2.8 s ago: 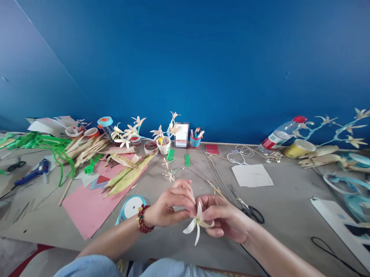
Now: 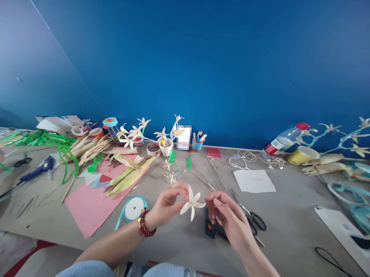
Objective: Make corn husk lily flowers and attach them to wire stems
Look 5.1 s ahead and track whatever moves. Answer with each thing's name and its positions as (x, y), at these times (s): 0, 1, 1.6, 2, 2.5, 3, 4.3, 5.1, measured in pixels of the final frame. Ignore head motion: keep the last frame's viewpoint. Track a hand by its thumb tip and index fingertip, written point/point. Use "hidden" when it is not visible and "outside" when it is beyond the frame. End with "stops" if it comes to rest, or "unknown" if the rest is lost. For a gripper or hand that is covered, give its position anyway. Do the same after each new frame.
white corn husk lily flower: (192, 203) (191, 204) (192, 206) (192, 206) (189, 201) (186, 198) (190, 209) (190, 209)
left hand: (189, 204)/(189, 203) (187, 203)/(188, 203) (185, 200)/(187, 205) (187, 202)/(187, 206) (187, 201)/(185, 203) (183, 197)/(182, 201) (185, 204)/(186, 209) (185, 206)/(184, 208)
right hand: (214, 200)/(208, 202) (204, 207)/(203, 216) (195, 210)/(198, 214) (196, 209)/(198, 214) (197, 209)/(199, 213) (197, 210)/(197, 212) (195, 209)/(199, 217) (198, 209)/(200, 215)

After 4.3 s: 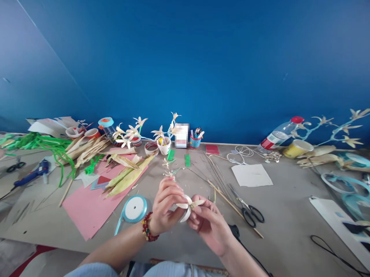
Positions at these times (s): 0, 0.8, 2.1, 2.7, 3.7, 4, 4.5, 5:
white corn husk lily flower: (190, 205) (189, 205) (186, 196) (191, 196) (191, 198) (189, 201) (190, 211) (183, 202)
left hand: (185, 201)/(185, 206) (185, 203)/(184, 205) (183, 195)/(183, 198) (191, 203)/(186, 205) (192, 209)/(192, 212) (190, 212)/(192, 214) (193, 224)/(194, 228) (186, 215)/(184, 219)
right hand: (195, 206)/(200, 213) (197, 205)/(200, 211) (206, 204)/(203, 203) (193, 208)/(190, 208) (197, 217)/(196, 220) (196, 220)/(194, 222) (196, 224)/(194, 225) (187, 222)/(187, 219)

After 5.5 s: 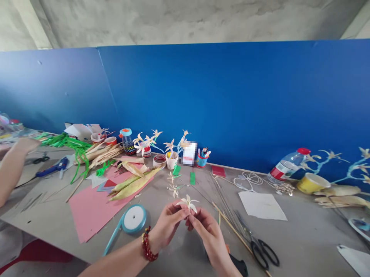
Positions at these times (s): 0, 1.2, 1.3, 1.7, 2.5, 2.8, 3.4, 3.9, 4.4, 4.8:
white corn husk lily flower: (189, 204) (186, 203) (185, 204) (186, 206) (185, 207) (184, 205) (178, 195) (179, 196) (180, 197) (182, 198)
black hot glue gun: (238, 265) (238, 265) (238, 265) (238, 265) (238, 265) (238, 265) (238, 265) (221, 254) (277, 230) (263, 222)
left hand: (189, 211)/(189, 216) (186, 209)/(186, 215) (186, 209)/(186, 214) (186, 211)/(185, 216) (186, 210)/(183, 213) (184, 209)/(183, 210) (180, 201)/(179, 205) (180, 203)/(179, 207) stops
right hand: (192, 215)/(190, 219) (189, 213)/(188, 221) (190, 213)/(188, 221) (189, 215)/(189, 223) (188, 214)/(187, 220) (197, 210)/(194, 213) (235, 215)/(229, 212) (235, 267)/(230, 255) (286, 243)/(285, 238) (274, 232)/(271, 220)

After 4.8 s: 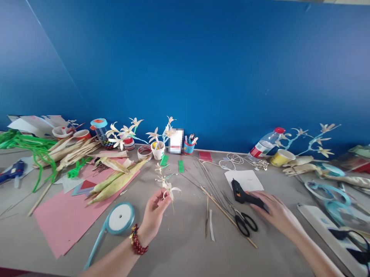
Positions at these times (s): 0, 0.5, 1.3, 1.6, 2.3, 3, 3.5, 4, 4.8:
white corn husk lily flower: (170, 190) (173, 196) (174, 196) (179, 205) (176, 198) (176, 203) (177, 205) (178, 207) (177, 211)
black-handled scissors: (239, 216) (239, 216) (239, 216) (239, 216) (239, 216) (239, 216) (241, 217) (250, 217) (203, 236)
green paper piece: (181, 166) (181, 166) (181, 166) (181, 166) (180, 158) (185, 194) (185, 198) (187, 196) (188, 195)
left hand: (170, 195)/(171, 198) (173, 198)/(172, 203) (176, 201)/(176, 205) (181, 209)/(181, 210) (176, 204)/(174, 206) (177, 206)/(179, 206) (177, 209)/(178, 211) (179, 210)/(179, 215) (177, 212)/(182, 209)
right hand: (253, 204)/(250, 194) (195, 207)/(191, 210) (190, 202)/(187, 206) (190, 186)/(188, 188) (181, 161)/(182, 159) (189, 203)/(187, 191) (239, 217)/(241, 213) (256, 222)/(255, 222) (208, 251)/(207, 248)

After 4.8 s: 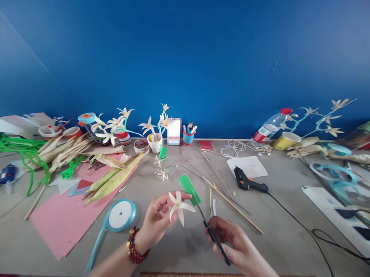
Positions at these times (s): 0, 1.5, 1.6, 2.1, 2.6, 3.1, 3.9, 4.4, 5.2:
white corn husk lily flower: (179, 206) (182, 207) (183, 208) (183, 207) (187, 210) (185, 200) (180, 191) (173, 187) (178, 190)
black-handled scissors: (208, 228) (207, 226) (207, 225) (206, 225) (205, 223) (203, 216) (203, 231) (204, 234) (204, 234)
green paper piece: (189, 189) (191, 191) (192, 194) (191, 194) (192, 196) (190, 195) (185, 192) (191, 160) (184, 172)
left hand: (179, 208)/(184, 203) (182, 210)/(184, 210) (183, 212)/(184, 213) (183, 211)/(186, 210) (186, 214)/(184, 216) (185, 205)/(180, 211) (180, 197)/(177, 201) (175, 194)/(174, 197) (177, 197)/(178, 201)
right hand: (214, 245)/(212, 240) (208, 234)/(214, 240) (208, 234)/(213, 239) (206, 232)/(211, 239) (203, 229)/(209, 236) (203, 220)/(210, 230) (206, 228)/(206, 225) (198, 167)/(198, 173) (252, 184)/(252, 177)

